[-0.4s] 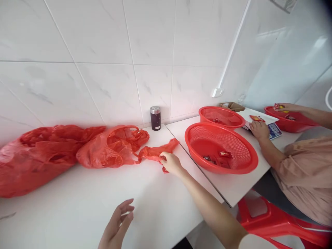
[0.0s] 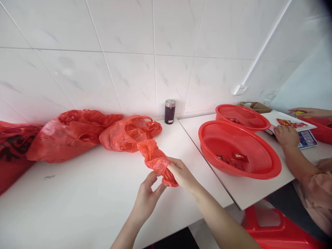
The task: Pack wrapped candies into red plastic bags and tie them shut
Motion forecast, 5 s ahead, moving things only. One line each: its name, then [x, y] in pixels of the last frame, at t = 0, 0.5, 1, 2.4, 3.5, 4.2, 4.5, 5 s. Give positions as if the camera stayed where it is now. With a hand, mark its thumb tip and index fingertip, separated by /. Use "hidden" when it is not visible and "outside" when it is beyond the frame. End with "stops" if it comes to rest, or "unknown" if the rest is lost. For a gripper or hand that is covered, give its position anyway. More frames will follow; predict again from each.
thin red plastic bag: [158, 163] [156, 181] [148, 201] [162, 168] [178, 216] [172, 191] [175, 195] [171, 190]
red plastic colander basket: [239, 150] [239, 150] [239, 150] [239, 150] [206, 151] [204, 144] stops
handful of red wrapped candies: [235, 161] [235, 161] [235, 161] [235, 161] [186, 155] [178, 139] [164, 184] [164, 183]
left hand: [166, 180]/[168, 174] [144, 171]/[146, 177] [143, 168]/[142, 179] [135, 188]/[146, 170] [143, 207]/[149, 192] [147, 190]/[145, 174] [152, 190]/[146, 171] [132, 190]/[133, 181]
right hand: [164, 163]/[161, 171] [168, 166]/[165, 159] [170, 181]/[161, 182] [178, 164]/[172, 156] [192, 172]/[179, 150] [175, 152]/[173, 147] [170, 179]/[160, 174] [191, 159]/[187, 153]

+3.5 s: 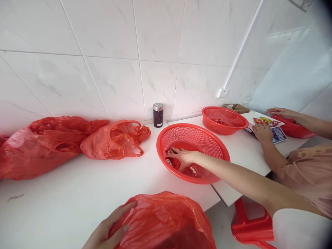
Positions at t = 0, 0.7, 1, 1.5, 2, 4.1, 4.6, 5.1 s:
thin red plastic bag: [166, 223] [160, 196] [163, 201] [159, 196] [156, 200] [87, 236] [104, 215] [103, 210]
handful of red wrapped candies: [174, 158] [165, 143] [151, 190] [152, 189] [152, 189] hidden hidden hidden
small wrapped candy: hidden hidden [165, 149] [165, 149] [171, 144] hidden hidden hidden
left hand: [127, 219]/[135, 201] [133, 199]/[131, 182] [137, 199]/[133, 179] [115, 202]/[119, 191] [119, 204]/[127, 195] [63, 169]/[85, 152] [116, 169]/[125, 161] [62, 213]/[70, 191]
right hand: [181, 175]/[168, 154] [161, 157]/[160, 151] [156, 185]/[146, 181] [180, 162]/[175, 156] [174, 148]/[169, 145] [35, 172]/outside [102, 228]/[102, 209] [98, 226]/[97, 208]

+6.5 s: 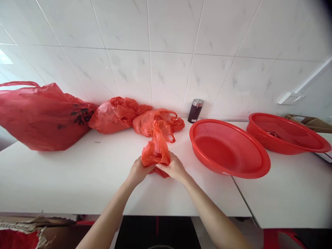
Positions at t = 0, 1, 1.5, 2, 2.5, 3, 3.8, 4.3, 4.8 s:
thin red plastic bag: [156, 154] [155, 162] [162, 154] [148, 170] [154, 166] [158, 161] [152, 161] [156, 159] [156, 157]
right hand: [161, 164]/[161, 155] [172, 122]/[172, 121] [198, 112]/[196, 114] [165, 125]/[164, 128] [168, 137]/[168, 133] [155, 133]/[149, 133] [170, 140]/[167, 142] [164, 144]/[163, 147] [164, 143]/[164, 145]

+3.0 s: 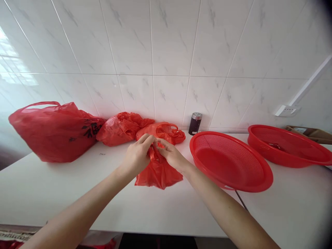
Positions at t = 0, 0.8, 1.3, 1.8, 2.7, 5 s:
left hand: [146, 151]/[155, 150] [140, 165]/[144, 168] [149, 161]/[154, 157] [152, 160]/[149, 159] [151, 163]/[150, 161] [96, 156]/[93, 155]
right hand: [156, 145]/[151, 145] [171, 152]/[168, 154] [166, 156]/[164, 159] [166, 155]/[166, 157] [166, 157]/[166, 158] [177, 145]/[175, 137]

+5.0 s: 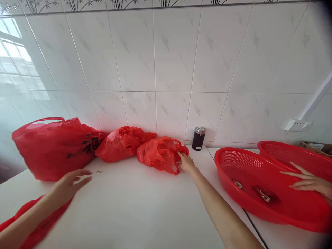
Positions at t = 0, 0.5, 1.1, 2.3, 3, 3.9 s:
crumpled red plastic bag: [180, 152] [184, 173] [174, 174] [191, 197] [172, 217] [175, 228]
left hand: [92, 177]/[90, 175] [181, 182]/[178, 168] [162, 184]/[167, 181] [182, 197]/[185, 197] [161, 194]/[151, 216] [165, 195]/[169, 194]
right hand: [181, 163]/[178, 153] [191, 175]/[185, 178] [187, 180]/[184, 173] [202, 189]/[196, 181] [177, 217]/[171, 206] outside/[169, 217]

